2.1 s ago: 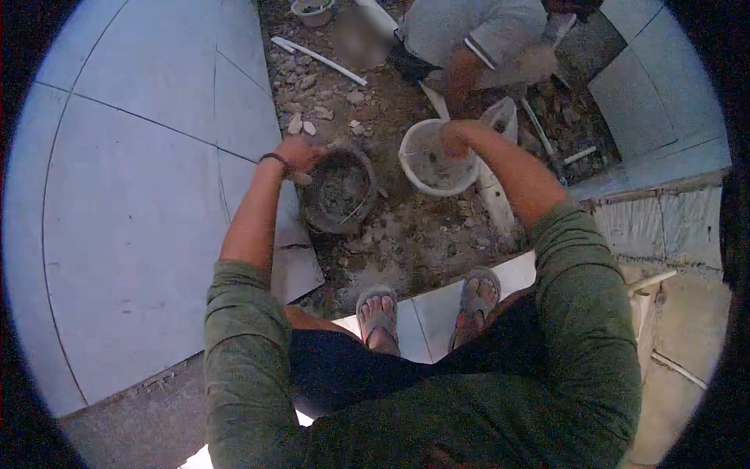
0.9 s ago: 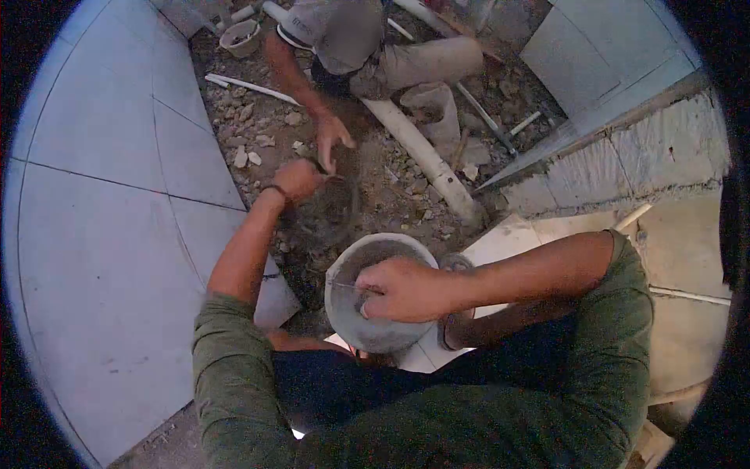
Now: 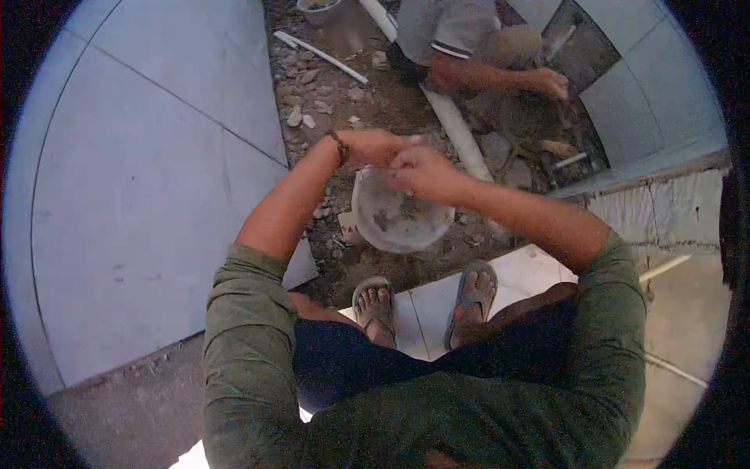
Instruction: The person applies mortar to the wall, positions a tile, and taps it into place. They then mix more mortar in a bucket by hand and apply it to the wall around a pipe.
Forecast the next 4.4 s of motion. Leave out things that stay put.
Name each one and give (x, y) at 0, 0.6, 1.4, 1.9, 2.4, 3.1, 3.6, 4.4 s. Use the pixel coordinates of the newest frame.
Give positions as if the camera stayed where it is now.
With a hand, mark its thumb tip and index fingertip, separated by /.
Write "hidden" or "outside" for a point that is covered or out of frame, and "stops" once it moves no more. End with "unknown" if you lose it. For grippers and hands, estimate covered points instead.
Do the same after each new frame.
white plastic bucket: (402, 209) (349, 146) (343, 136) (376, 151) (417, 167) (416, 166) (412, 161) (411, 160)
white plastic sack: (492, 150) (503, 124) (512, 103) (507, 113) (498, 118) (489, 119) stops
left hand: (409, 159)/(409, 155) (334, 138)/(319, 147) (336, 147)/(329, 146) (352, 130)/(352, 128) (372, 156)/(365, 152) (370, 156)/(366, 147) (368, 157)/(368, 148) (370, 153)/(370, 140)
right hand: (398, 179)/(400, 182) (486, 90)/(490, 82) (509, 124)/(518, 125) (512, 140)/(516, 141) (507, 136)/(514, 135) (457, 164)/(460, 163) (422, 177)/(421, 175) (424, 175)/(427, 176)

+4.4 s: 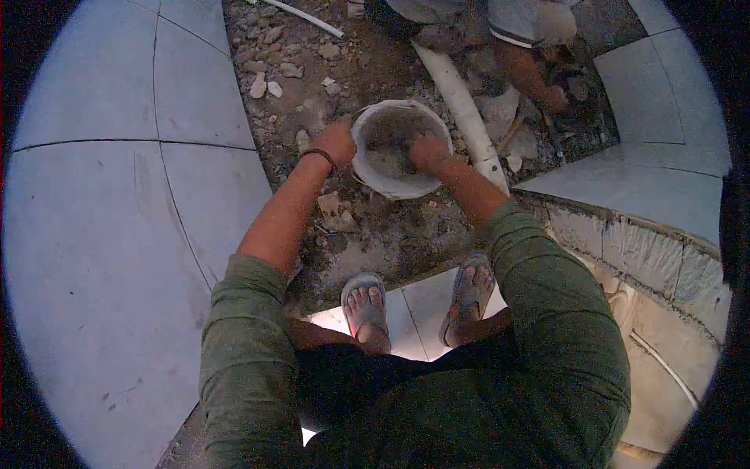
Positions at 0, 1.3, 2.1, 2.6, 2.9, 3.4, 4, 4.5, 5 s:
left hand: (347, 140)/(346, 122) (340, 147)/(337, 133) (345, 147)/(340, 133) (346, 145)/(341, 132) (349, 149)/(339, 131) (325, 127)/(309, 124) (266, 112)/(266, 107) (277, 134)/(276, 129) (268, 130)/(264, 127)
right hand: (416, 156)/(419, 155) (414, 161)/(418, 157) (401, 141)/(399, 138) (399, 136)/(403, 138) (394, 144)/(399, 146) (398, 149)/(392, 157) (374, 193)/(372, 195) (397, 213)/(390, 214) outside

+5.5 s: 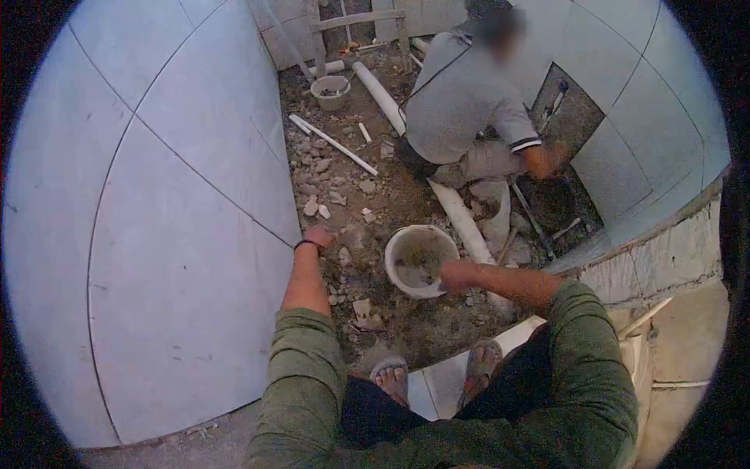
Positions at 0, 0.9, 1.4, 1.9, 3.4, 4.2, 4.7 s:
right hand: (448, 291)/(449, 281) (463, 280)/(459, 276) (472, 283)/(470, 279) (463, 280)/(464, 278) (467, 286)/(465, 281) stops

